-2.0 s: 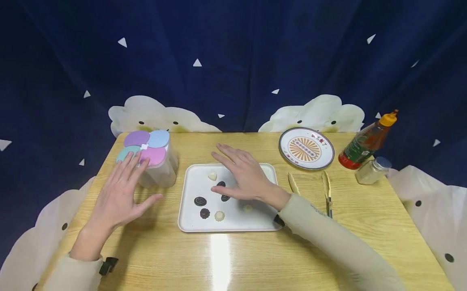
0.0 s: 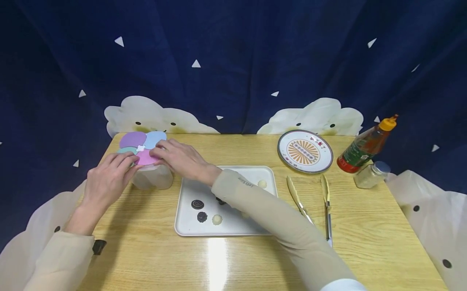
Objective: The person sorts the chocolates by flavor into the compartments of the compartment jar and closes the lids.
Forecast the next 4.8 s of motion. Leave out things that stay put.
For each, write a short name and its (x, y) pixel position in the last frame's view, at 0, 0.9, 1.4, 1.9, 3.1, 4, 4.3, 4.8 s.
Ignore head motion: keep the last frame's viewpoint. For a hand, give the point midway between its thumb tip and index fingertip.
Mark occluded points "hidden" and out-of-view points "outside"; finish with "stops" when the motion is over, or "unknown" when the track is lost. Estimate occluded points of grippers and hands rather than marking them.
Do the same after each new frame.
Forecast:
pink jar lid: (147, 158) (143, 147) (142, 144) stops
left hand: (141, 163) (133, 153) stops
right hand: (155, 159) (151, 142) (162, 141) (211, 157) (322, 208) (326, 222) (333, 211) (334, 210)

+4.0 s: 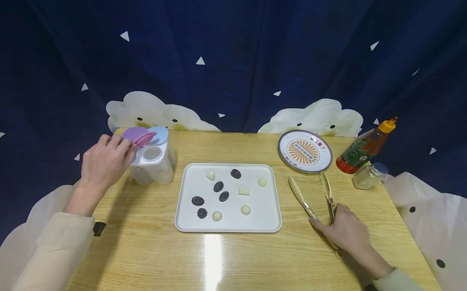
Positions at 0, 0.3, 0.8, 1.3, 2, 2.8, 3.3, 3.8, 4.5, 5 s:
yellow-tipped metal tongs: (319, 210) (322, 207) (325, 202) (305, 196) (292, 192) (278, 184) (241, 172) (207, 162) (183, 152) (194, 154)
round white chocolate: (262, 182) (262, 182) (262, 182) (262, 182) (262, 182) (248, 173) (208, 164) (173, 155) (150, 148) (161, 176)
right hand: (324, 220) (332, 210) (333, 209) (317, 200) (305, 197) (291, 188) (255, 177) (224, 164) (200, 155) (214, 157)

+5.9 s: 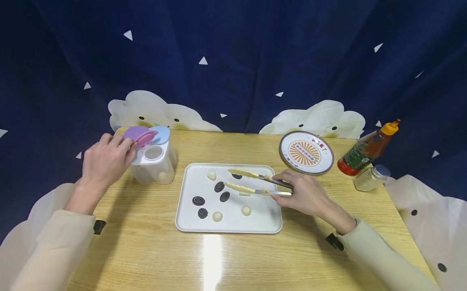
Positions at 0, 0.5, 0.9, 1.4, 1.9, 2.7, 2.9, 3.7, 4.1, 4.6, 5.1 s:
yellow-tipped metal tongs: (260, 184) (270, 196) (271, 199) (269, 195) (246, 174) (193, 151) (186, 150) (209, 152) (239, 160) (265, 185) (272, 213)
rectangular white chocolate: (244, 193) (244, 193) (245, 193) (242, 189) (219, 169) (163, 149) (157, 149) hidden hidden hidden hidden
right hand: (275, 188) (285, 198) (286, 203) (285, 199) (263, 178) (213, 154) (206, 152) (227, 154) (255, 164) (280, 188) (288, 216)

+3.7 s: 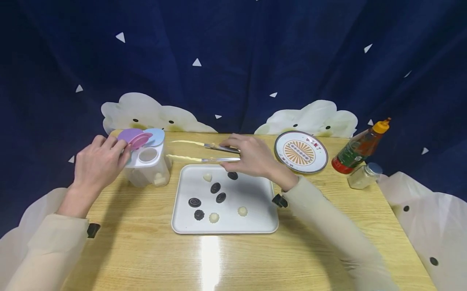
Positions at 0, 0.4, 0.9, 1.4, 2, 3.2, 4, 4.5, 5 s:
yellow-tipped metal tongs: (204, 153) (234, 160) (261, 185) (268, 213) (273, 218) (240, 184) (188, 154) (179, 150) (210, 159)
round white swirl chocolate: (242, 211) (242, 211) (242, 211) (242, 211) (243, 211) (210, 182) (156, 152) hidden hidden
right hand: (223, 155) (250, 164) (275, 188) (284, 215) (289, 221) (258, 186) (207, 156) (198, 152) (226, 160)

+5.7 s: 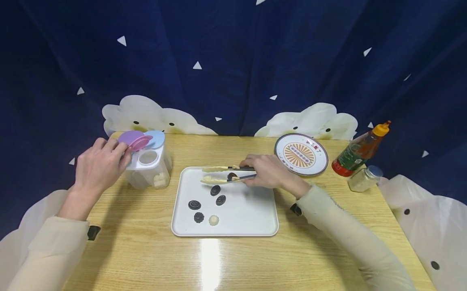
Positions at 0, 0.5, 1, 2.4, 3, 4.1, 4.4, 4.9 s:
yellow-tipped metal tongs: (230, 174) (230, 174) (229, 174) (176, 153) (185, 154) (217, 169) (235, 191) (243, 216)
heart-shaped white chocolate: (207, 179) (208, 177) (207, 175) (147, 155) (154, 155) hidden hidden hidden
right hand: (243, 174) (243, 174) (242, 173) (195, 153) (204, 155) (234, 170) (251, 192) (259, 215)

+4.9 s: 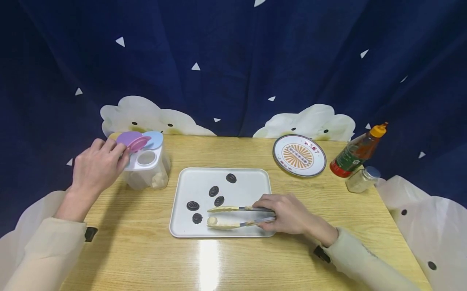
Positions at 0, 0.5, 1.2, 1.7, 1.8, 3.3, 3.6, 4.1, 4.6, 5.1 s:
yellow-tipped metal tongs: (242, 217) (242, 218) (225, 180) (199, 161) (192, 157) (235, 167) (268, 178) (304, 199) (316, 207) (318, 209)
round white chocolate: (212, 221) (212, 220) (193, 179) (166, 158) (159, 155) hidden hidden hidden hidden hidden
right hand: (257, 216) (258, 217) (243, 183) (218, 163) (211, 160) (249, 170) (281, 182) (318, 203) (330, 212) (331, 214)

